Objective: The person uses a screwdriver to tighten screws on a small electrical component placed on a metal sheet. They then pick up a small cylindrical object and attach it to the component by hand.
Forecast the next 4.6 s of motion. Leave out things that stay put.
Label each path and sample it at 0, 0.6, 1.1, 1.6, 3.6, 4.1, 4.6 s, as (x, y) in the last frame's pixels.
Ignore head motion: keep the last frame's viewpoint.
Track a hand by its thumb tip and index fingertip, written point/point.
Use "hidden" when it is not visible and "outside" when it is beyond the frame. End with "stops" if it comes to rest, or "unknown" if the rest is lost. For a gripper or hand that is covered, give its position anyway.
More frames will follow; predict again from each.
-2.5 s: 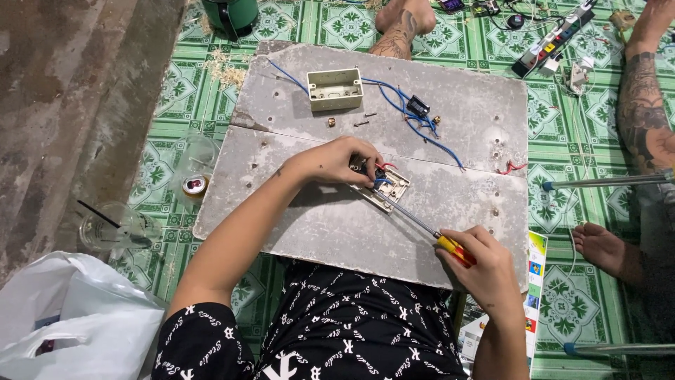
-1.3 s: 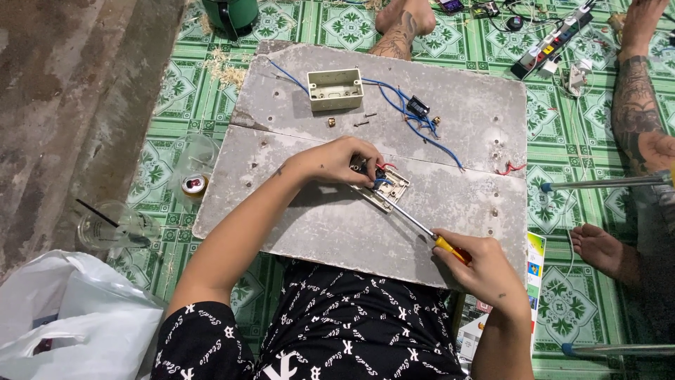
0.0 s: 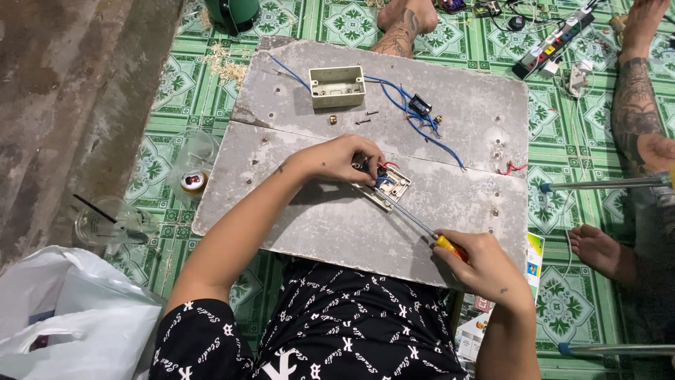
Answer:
screwdriver with orange and yellow handle: (427, 231) (428, 231) (444, 237) (467, 207) (447, 80) stops
cream switch plate with wiring: (383, 185) (382, 184) (381, 185) (379, 186) (391, 75) stops
worn gray low table: (372, 159) (372, 159) (372, 159) (372, 159) (372, 159) (383, 139) (386, 127)
left hand: (372, 184)/(377, 178) (373, 183)/(376, 177) (372, 182)/(378, 174) (371, 182)/(374, 176) (379, 270)/(375, 243) (380, 246)/(377, 223) (384, 232)/(381, 211)
right hand: (440, 251)/(433, 236) (440, 250)/(429, 239) (459, 255)/(449, 237) (469, 229)/(473, 212) unknown

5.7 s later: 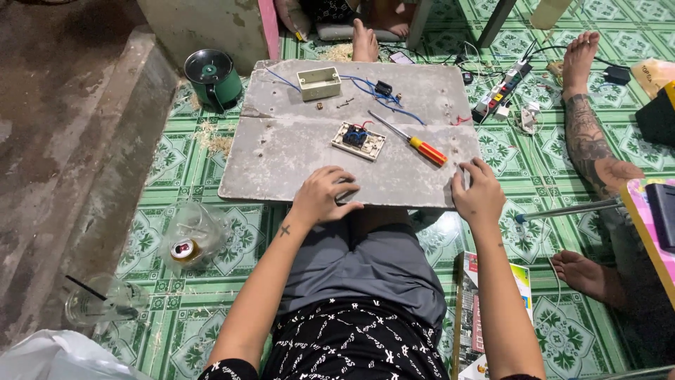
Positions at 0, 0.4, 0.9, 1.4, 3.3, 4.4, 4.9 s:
worn gray low table: (353, 129) (353, 115) (346, 110) stops
left hand: (363, 205)/(357, 189) (361, 189)/(355, 173) (343, 203)/(345, 201) (258, 294)/(256, 279) (270, 351)/(261, 323) unknown
right hand: (455, 176)/(460, 167) (452, 160)/(457, 152) (472, 212)/(487, 199) (423, 248)/(436, 248) unknown

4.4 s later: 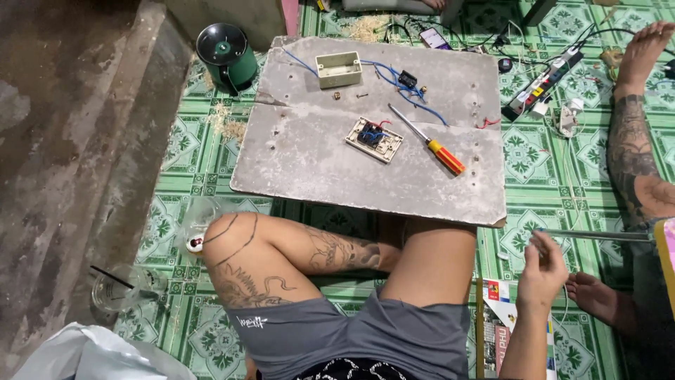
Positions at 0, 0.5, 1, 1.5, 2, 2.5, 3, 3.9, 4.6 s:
worn gray low table: (374, 125) (374, 125) (374, 125) (374, 125) (377, 129) (376, 134) (373, 149) (370, 155) (369, 154)
right hand: (530, 248)/(533, 232) (451, 173)/(470, 155) (453, 171)/(467, 156) (458, 174)/(469, 155) (459, 178)/(479, 164) (459, 186)/(482, 170) (460, 202)/(483, 186) (462, 208)/(484, 190) (476, 168)/(473, 156)

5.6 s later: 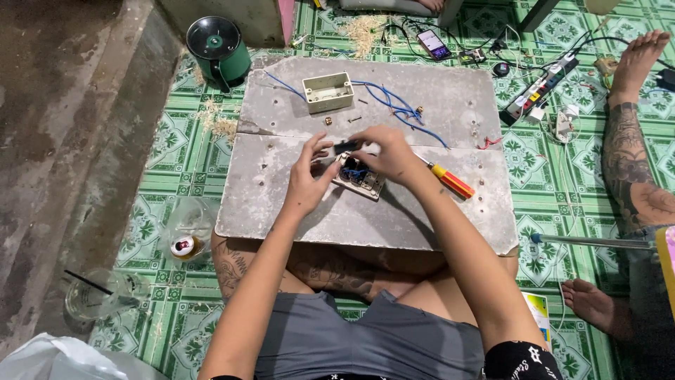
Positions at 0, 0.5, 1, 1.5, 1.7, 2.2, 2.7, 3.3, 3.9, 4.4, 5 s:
cream switch plate with wiring: (360, 177) (360, 177) (360, 177) (360, 177) (360, 177) (360, 177) (346, 182) (322, 160) stops
small black electrical module: (347, 147) (317, 163) (315, 170) (312, 174) (312, 177) (314, 184) (320, 185) (317, 184) (324, 191) (341, 203) (349, 211)
small brass terminal: (328, 120) (328, 120) (328, 120) (328, 120) (311, 126) hidden hidden hidden (376, 172) (388, 192) (389, 195)
left hand: (340, 164)/(325, 132) (330, 166)/(329, 153) (331, 169)/(331, 159) (331, 172)/(332, 163) (333, 174)/(334, 166) (337, 180)/(340, 172) (337, 178)/(339, 172) (331, 177)/(333, 171) (339, 184)/(340, 178) (351, 202)/(352, 189) (359, 210)/(363, 198)
right hand: (350, 153)/(348, 138) (415, 104)/(404, 87) (415, 110)/(408, 105) (328, 132)/(319, 117) (327, 129)/(322, 123) (372, 136)/(365, 128) (369, 202)/(369, 180) (342, 179)/(339, 163) (383, 176)/(379, 169) (387, 196)/(386, 186) (415, 201)/(401, 174)

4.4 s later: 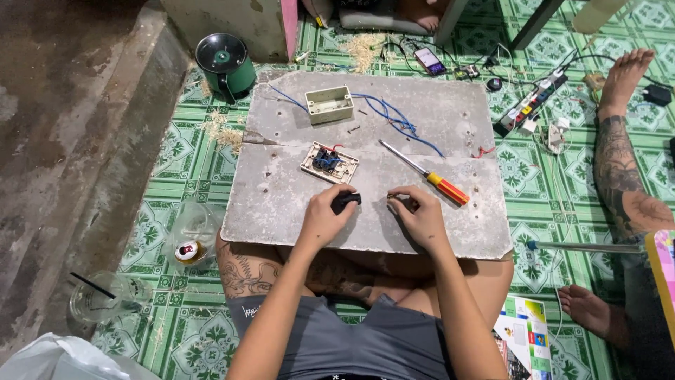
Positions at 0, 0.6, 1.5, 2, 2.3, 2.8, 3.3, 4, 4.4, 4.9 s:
small black electrical module: (348, 199) (358, 207) (360, 209) (361, 210) (361, 209) (363, 209) (365, 212) stops
small brass terminal: (390, 195) (391, 198) (391, 198) (391, 198) (391, 198) (391, 199) (385, 208) stops
left hand: (355, 205)/(356, 193) (363, 213)/(366, 202) (364, 215)/(367, 203) (362, 214)/(368, 206) (361, 215)/(368, 200) (363, 217)/(370, 198) (363, 220)/(370, 199) (362, 219)/(366, 203) (364, 214)/(370, 204) (370, 219)/(368, 205)
right hand: (389, 200)/(388, 191) (416, 205)/(402, 179) (403, 200)/(407, 182) (396, 199)/(400, 189) (407, 198)/(402, 190) (390, 201)/(391, 196) (383, 210)/(383, 201) (385, 211)/(389, 206) (384, 212)/(391, 207) (387, 208)/(386, 201)

